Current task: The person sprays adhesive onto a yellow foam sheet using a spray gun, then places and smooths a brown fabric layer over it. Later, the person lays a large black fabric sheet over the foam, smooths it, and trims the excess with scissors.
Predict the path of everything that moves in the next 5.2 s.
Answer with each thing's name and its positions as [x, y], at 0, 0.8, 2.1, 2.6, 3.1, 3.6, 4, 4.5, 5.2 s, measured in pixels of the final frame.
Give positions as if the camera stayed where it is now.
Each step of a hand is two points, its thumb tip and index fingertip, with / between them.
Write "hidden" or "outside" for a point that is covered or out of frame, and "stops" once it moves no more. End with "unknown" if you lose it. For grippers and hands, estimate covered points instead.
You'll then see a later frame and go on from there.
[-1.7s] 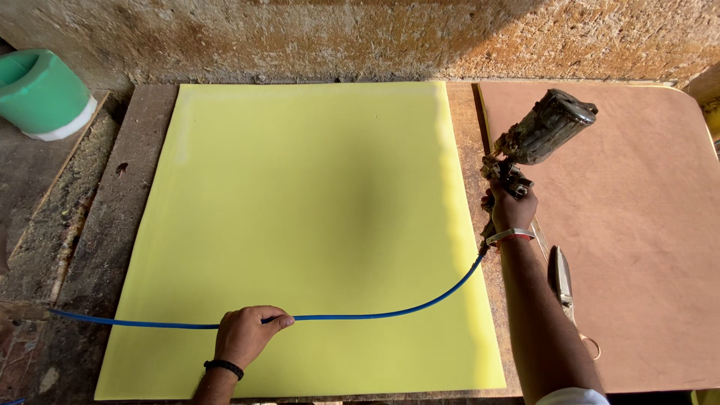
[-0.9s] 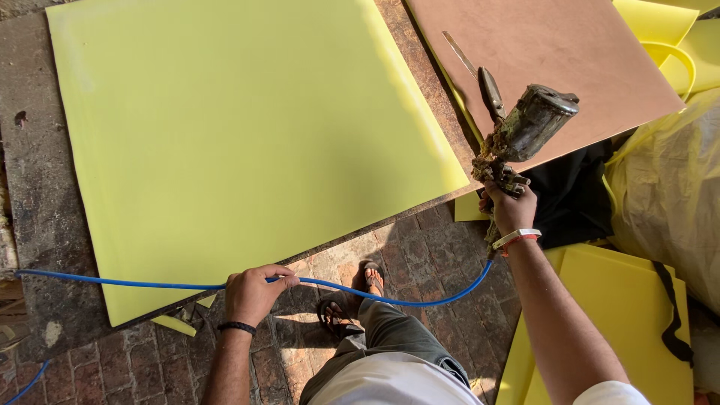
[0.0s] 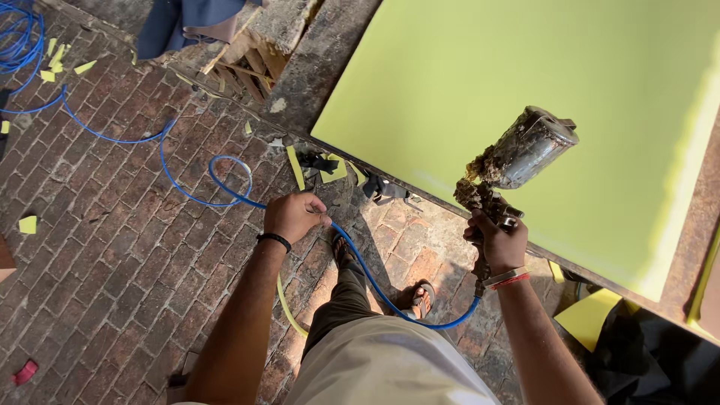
metal spray gun: [506, 169] [465, 20] [501, 131] [593, 6] [662, 97] [593, 185] [674, 51] outside [704, 197]
blue air hose: [340, 231] [302, 159] [349, 172] [339, 137] [387, 157] [385, 183] [382, 157] [441, 171] [446, 192]
left hand: [330, 220]/[321, 211] [295, 159]/[287, 152] [345, 163]/[339, 152] [333, 140]/[324, 133] [377, 151]/[368, 141] [382, 171]/[374, 160] [372, 156]/[362, 150] [423, 168]/[411, 159] [435, 183]/[427, 170]
right hand: [477, 212]/[479, 209] [434, 72]/[446, 57] [468, 176]/[490, 158] [525, 62]/[550, 42] [587, 137]/[615, 123] [537, 218]/[560, 208] [598, 105]/[623, 86] [718, 155]/outside [632, 226]/[654, 213]

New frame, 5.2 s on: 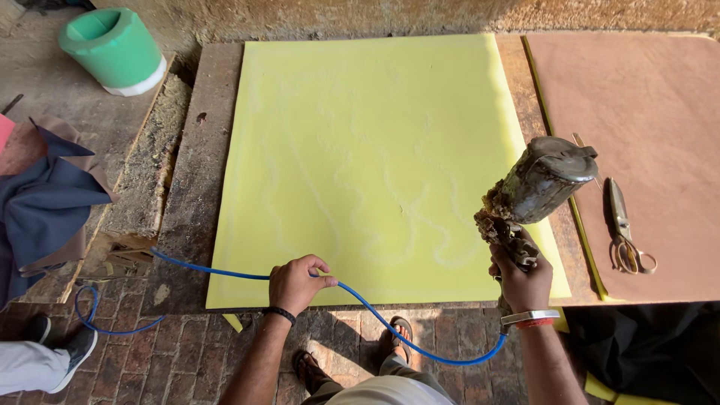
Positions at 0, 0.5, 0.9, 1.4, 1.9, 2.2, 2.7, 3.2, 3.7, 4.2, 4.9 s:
metal spray gun: [522, 205] [552, 87] [638, 157] [605, 298] [603, 136] [628, 107] [634, 268] [460, 247] [363, 201] [357, 200] [392, 98]
blue air hose: [349, 289] [344, 266] [378, 265] [387, 314] [367, 278] [377, 269] [387, 321] [289, 345] [219, 349] [236, 320] [238, 278]
left hand: [337, 283]/[325, 274] [327, 268]/[315, 266] [364, 261]/[352, 254] [379, 300]/[370, 285] [351, 277]/[338, 271] [356, 270]/[343, 266] [374, 311]/[362, 298] [281, 336]/[270, 322] [216, 337]/[205, 326] [228, 311]/[219, 297] [237, 276]/[226, 270]
right hand: [494, 248]/[503, 229] [516, 135]/[527, 120] [584, 200]/[596, 191] [562, 334]/[577, 315] [558, 185]/[565, 172] [577, 156]/[588, 143] [587, 303]/[600, 292] [431, 303]/[438, 281] [347, 259]/[362, 228] [353, 249]/[362, 225] [367, 153]/[378, 131]

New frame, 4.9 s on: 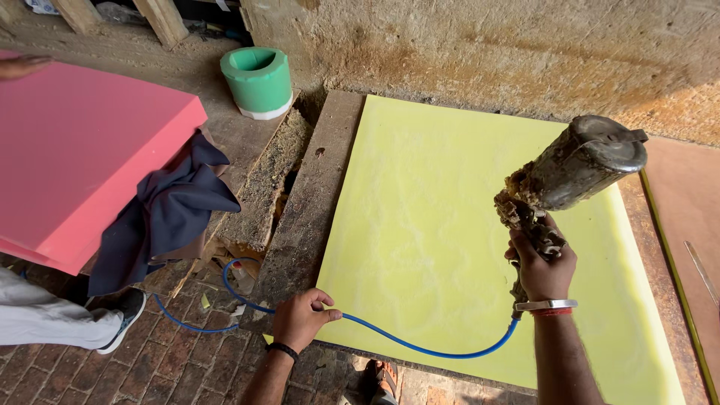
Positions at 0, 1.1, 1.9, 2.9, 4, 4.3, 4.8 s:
metal spray gun: [554, 187] outside outside [291, 177] [294, 190] stops
blue air hose: [353, 318] [409, 389] [365, 394] [250, 300] [231, 287] stops
navy cloth with brown backing: [169, 211] [169, 211] [169, 211] [169, 211] [193, 206] [200, 317] outside
left hand: [339, 314]/[327, 304] [399, 371]/[390, 353] [353, 374]/[344, 361] [190, 365]/[191, 365] [192, 236]/[205, 226] [217, 394]/[240, 388] outside
right hand: [515, 230]/[526, 211] outside outside [285, 209]/[305, 203] [286, 289]/[300, 278] [258, 319]/[267, 293] outside

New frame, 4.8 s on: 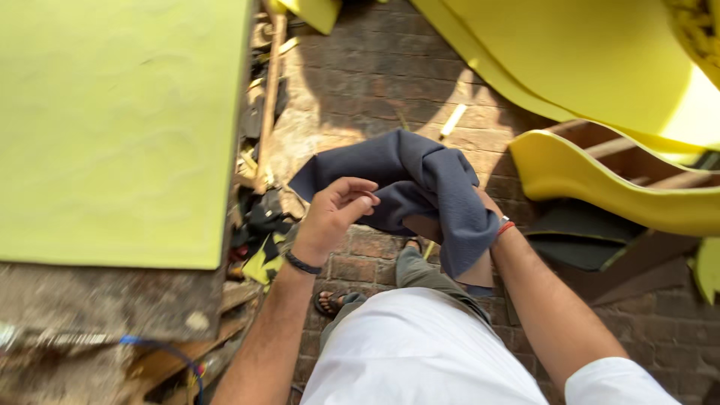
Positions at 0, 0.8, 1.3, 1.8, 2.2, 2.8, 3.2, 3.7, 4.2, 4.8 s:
navy cloth with brown backing: [416, 186] outside outside hidden hidden hidden hidden hidden hidden hidden
left hand: [369, 201]/[377, 189] [511, 117]/[514, 113] [459, 28]/[462, 28] outside outside outside outside outside outside outside
right hand: [449, 182]/[433, 182] outside [556, 80]/[545, 82] outside outside outside outside outside outside outside

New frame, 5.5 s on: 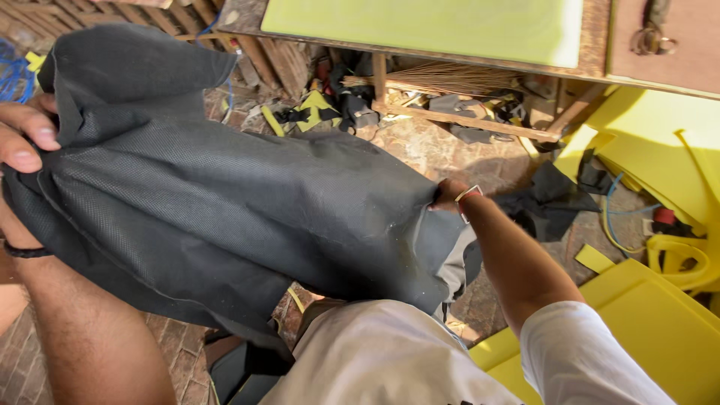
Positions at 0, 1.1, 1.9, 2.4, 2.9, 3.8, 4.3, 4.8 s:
large black fabric sheet: [259, 208] [335, 168] [281, 129] [245, 132] [411, 124] [457, 98] [462, 223] [386, 182]
left hand: [56, 162]/[46, 169] [264, 70]/[263, 61] outside outside outside unknown
right hand: [431, 205]/[437, 190] [473, 152]/[487, 147] [398, 204]/[407, 190] [482, 148]/[482, 141] outside outside [361, 174]/[364, 165] [436, 120]/[425, 117]

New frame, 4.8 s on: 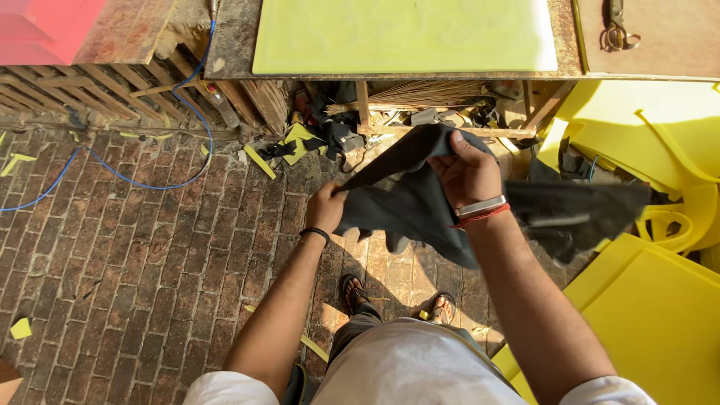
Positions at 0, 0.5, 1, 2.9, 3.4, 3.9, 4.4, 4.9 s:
large black fabric sheet: [411, 202] [322, 206] [244, 255] [441, 62] outside outside outside outside
left hand: [342, 188]/[341, 180] [251, 133]/[257, 131] outside outside outside outside outside unknown
right hand: [456, 134]/[445, 132] [450, 168]/[439, 167] [462, 157]/[468, 143] unknown

